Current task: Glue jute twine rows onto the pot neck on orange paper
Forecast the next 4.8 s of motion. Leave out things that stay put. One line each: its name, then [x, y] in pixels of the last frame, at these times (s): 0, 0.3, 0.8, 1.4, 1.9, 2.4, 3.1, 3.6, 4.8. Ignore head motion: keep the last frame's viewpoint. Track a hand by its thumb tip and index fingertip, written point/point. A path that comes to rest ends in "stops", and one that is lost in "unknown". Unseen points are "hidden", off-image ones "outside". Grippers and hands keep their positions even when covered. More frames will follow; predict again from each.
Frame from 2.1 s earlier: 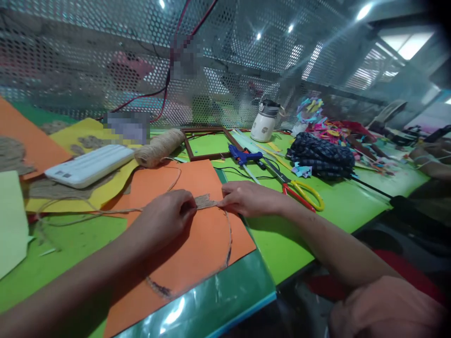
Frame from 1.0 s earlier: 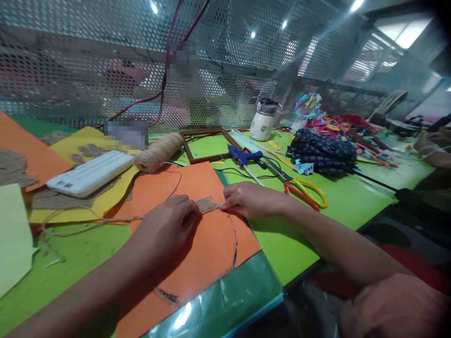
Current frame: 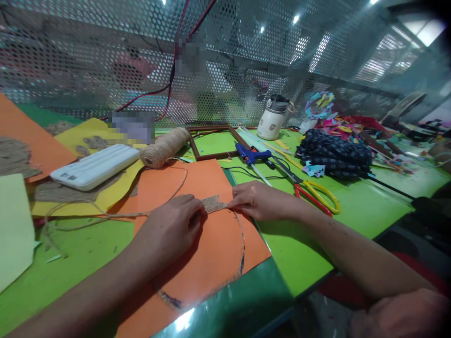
jute twine strand: [216, 209] [217, 210] [216, 210] [215, 209] [212, 210] [204, 211] [204, 212] [201, 213] [196, 215]
left hand: [199, 214]/[201, 222] [194, 215]/[200, 222] [200, 214]/[199, 225] [198, 216]/[195, 228] [200, 214]/[200, 222] [180, 212]/[186, 220] [181, 215]/[183, 221] [177, 215]/[183, 221] [176, 219]/[181, 223]
right hand: [232, 208]/[231, 216] [235, 211]/[238, 218] [235, 211]/[239, 220] [231, 207]/[234, 214] [226, 213]/[228, 217] [225, 210]/[227, 218] [225, 210]/[223, 217] [220, 214]/[216, 217] [224, 218]/[205, 218]

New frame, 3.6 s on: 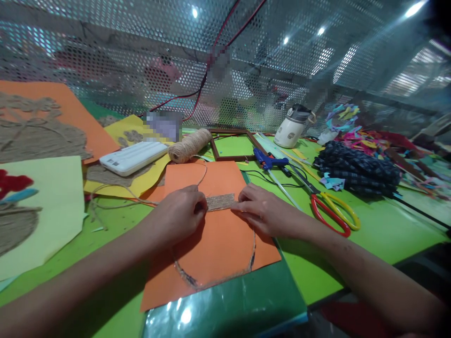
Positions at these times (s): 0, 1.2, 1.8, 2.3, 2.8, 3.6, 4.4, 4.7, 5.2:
right hand: [237, 212]/[232, 215] [239, 216]/[221, 214] [239, 216]/[217, 213] [238, 215]/[217, 214] [233, 214]/[218, 214] [225, 206]/[226, 210] [232, 203]/[232, 209] [230, 205]/[231, 210] [235, 203]/[232, 207]

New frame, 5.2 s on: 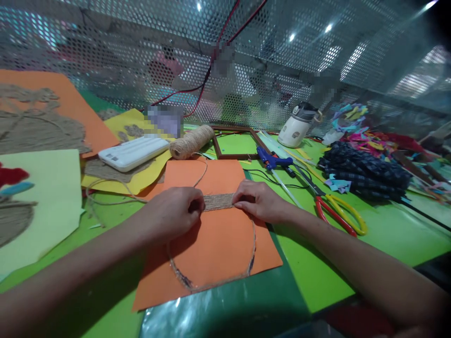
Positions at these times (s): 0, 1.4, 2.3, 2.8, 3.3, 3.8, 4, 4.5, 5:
jute twine strand: [218, 207] [209, 209] [204, 210] [201, 213] [206, 209] [215, 209] stops
left hand: [194, 211]/[199, 213] [189, 210]/[196, 212] [190, 212]/[189, 215] [169, 202]/[176, 209] [173, 205]/[178, 210] [185, 209]/[179, 212] [188, 211]/[178, 214] [191, 211]/[185, 213] [191, 216]/[182, 216]
right hand: [237, 202]/[234, 207] [226, 211]/[213, 211] [229, 212]/[214, 212] [231, 210]/[217, 209] [238, 197]/[227, 201] [244, 186]/[237, 187] [241, 192]/[239, 197] [244, 195]/[246, 200] [241, 205]/[245, 211]

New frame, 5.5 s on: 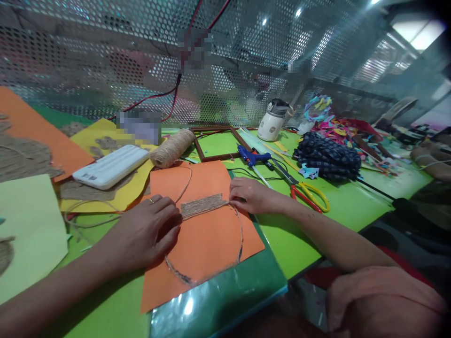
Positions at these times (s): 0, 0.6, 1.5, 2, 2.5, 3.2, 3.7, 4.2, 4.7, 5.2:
jute twine strand: [205, 211] [205, 211] [222, 206] [228, 204] [226, 204] [227, 204] [227, 204] [226, 203] [227, 203] [218, 206]
left hand: [178, 224]/[175, 229] [177, 221]/[175, 227] [218, 224]/[221, 219] [229, 224]/[229, 213] [229, 227]/[227, 213] [231, 229]/[225, 217] [230, 226]/[226, 214] [231, 225]/[225, 217] [230, 224]/[226, 214] [211, 211]/[211, 211]
right hand: [229, 200]/[234, 207] [229, 203]/[235, 209] [234, 203]/[233, 210] [237, 202]/[238, 211] [234, 206]/[233, 211] [232, 206]/[230, 211] [233, 206]/[236, 212] [233, 203]/[232, 208] [236, 206]/[238, 212] [235, 208]/[231, 209]

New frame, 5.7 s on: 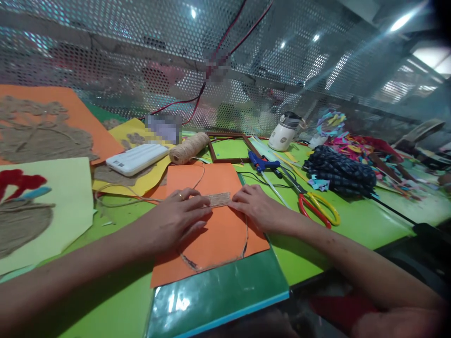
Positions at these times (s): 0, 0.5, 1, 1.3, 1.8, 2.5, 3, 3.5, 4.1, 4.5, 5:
jute twine strand: [218, 206] [221, 204] [222, 205] [221, 204] [220, 204] [221, 205] [221, 204] [222, 203] [223, 203] [210, 207] [206, 209]
left hand: [205, 223]/[213, 219] [216, 225]/[216, 219] [217, 226]/[218, 216] [218, 227]/[216, 216] [217, 227]/[215, 217] [218, 224]/[216, 218] [218, 221]/[215, 217] [218, 220]/[214, 219] [216, 205]/[215, 205] [189, 211]/[192, 216] [193, 221]/[203, 215]
right hand: [241, 213]/[228, 209] [240, 212]/[229, 209] [242, 212]/[227, 207] [239, 210]/[227, 207] [243, 213]/[225, 205] [239, 203]/[227, 205] [239, 207]/[225, 205] [237, 205]/[226, 206] [237, 205]/[228, 206] [237, 203]/[226, 205] [228, 214]/[213, 210]

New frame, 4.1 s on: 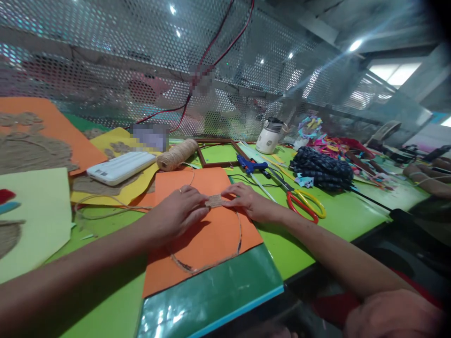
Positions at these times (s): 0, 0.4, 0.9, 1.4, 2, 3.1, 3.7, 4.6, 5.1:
jute twine strand: [215, 207] [201, 211] [198, 214] [191, 216] [187, 217] [191, 216] [193, 215] [197, 214] [196, 214]
left hand: [207, 208]/[207, 209] [180, 216]/[184, 222] [184, 226]/[194, 220] [173, 220]/[179, 222] [170, 215]/[172, 225] [172, 221]/[187, 219] stops
right hand: [229, 208]/[220, 210] [229, 205]/[218, 208] [221, 218]/[205, 214] [217, 217]/[204, 214] [216, 219]/[197, 215] [216, 219]/[202, 219] [227, 217]/[202, 216] [228, 217]/[210, 218] [221, 214]/[212, 220]

